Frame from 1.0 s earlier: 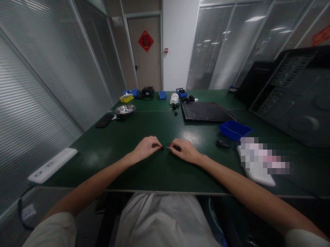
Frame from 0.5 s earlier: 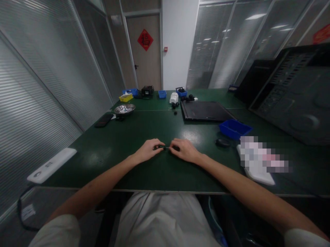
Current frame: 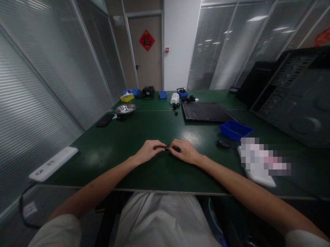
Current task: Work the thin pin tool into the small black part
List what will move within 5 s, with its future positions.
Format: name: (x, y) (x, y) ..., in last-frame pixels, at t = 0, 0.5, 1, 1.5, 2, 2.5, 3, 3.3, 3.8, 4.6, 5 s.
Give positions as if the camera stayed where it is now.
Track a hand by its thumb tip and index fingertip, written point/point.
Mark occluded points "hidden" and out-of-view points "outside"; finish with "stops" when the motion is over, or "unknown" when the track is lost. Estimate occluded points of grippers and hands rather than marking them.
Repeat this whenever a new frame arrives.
small black part: (166, 148) (167, 150) (167, 151) (167, 150) (167, 150) (166, 149) (167, 150) (167, 149) (109, 130) (88, 133) (88, 133)
left hand: (164, 150)/(167, 147) (166, 152)/(168, 149) (166, 153)/(169, 151) (166, 151)/(168, 149) (166, 149)/(167, 148) (166, 147)/(168, 146) (166, 153)/(167, 149) (166, 150)/(167, 148) (110, 132)/(111, 131) (89, 135)/(91, 133) (89, 135)/(89, 133)

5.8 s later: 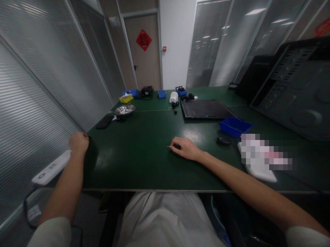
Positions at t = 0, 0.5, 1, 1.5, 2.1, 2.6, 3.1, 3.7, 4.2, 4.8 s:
small black part: (89, 137) (148, 139) (166, 146) (166, 147) (166, 147) (166, 147) (167, 148) (164, 146) (164, 146) (133, 134)
left hand: (89, 137)/(87, 138) (145, 140)/(147, 140) (164, 149)/(167, 144) (164, 148)/(166, 146) (164, 148)/(167, 146) (164, 148)/(166, 146) (165, 149)/(167, 147) (162, 144)/(164, 144) (162, 147)/(166, 145) (131, 135)/(133, 134)

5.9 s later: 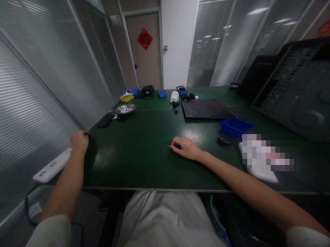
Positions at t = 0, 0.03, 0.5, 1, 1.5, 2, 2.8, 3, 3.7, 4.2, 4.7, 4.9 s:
small black part: (89, 134) (89, 135) (89, 136) (90, 137) (90, 137) (148, 136) (166, 148) stops
left hand: (88, 135)/(88, 134) (88, 135)/(88, 134) (89, 136)/(89, 134) (89, 136)/(89, 135) (87, 136)/(86, 136) (145, 137)/(148, 136) (165, 149)/(166, 147) (166, 150)/(167, 148) (165, 150)/(167, 148) (165, 150)/(167, 148) (167, 150)/(167, 148) (166, 148)/(166, 146)

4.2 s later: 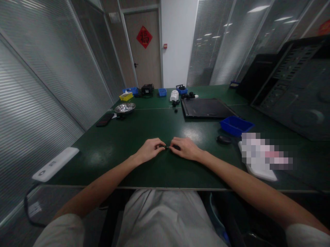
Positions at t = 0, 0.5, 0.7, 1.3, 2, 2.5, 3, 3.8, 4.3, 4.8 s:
small black part: (166, 148) (167, 148) (167, 146) (168, 147) (162, 146) (123, 130) (94, 134) (88, 134) (89, 134) (101, 132)
left hand: (165, 149)/(166, 147) (166, 149)/(167, 147) (165, 146)/(166, 145) (166, 148)/(167, 144) (161, 147)/(163, 145) (124, 132)/(125, 130) (93, 135)/(93, 132) (89, 135)/(89, 133) (90, 135)/(89, 134) unknown

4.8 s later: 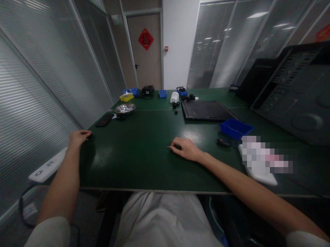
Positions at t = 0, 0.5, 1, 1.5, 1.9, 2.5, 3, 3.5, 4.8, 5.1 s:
small black part: (101, 132) (113, 131) (165, 147) (166, 148) (166, 148) (167, 149) (167, 148) (165, 145) (119, 130) (94, 133)

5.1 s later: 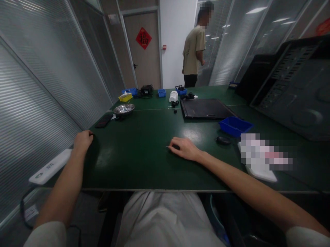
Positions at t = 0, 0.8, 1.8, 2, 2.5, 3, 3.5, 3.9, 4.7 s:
small black part: (93, 134) (91, 135) (108, 128) (150, 135) (163, 146) (165, 147) (165, 147) (166, 149) (163, 145)
left hand: (93, 136)/(93, 135) (90, 135)/(90, 134) (106, 130)/(108, 130) (147, 137)/(149, 136) (162, 148)/(163, 143) (164, 149)/(166, 147) (163, 148)/(166, 146) (165, 150)/(167, 148) (161, 144)/(164, 143)

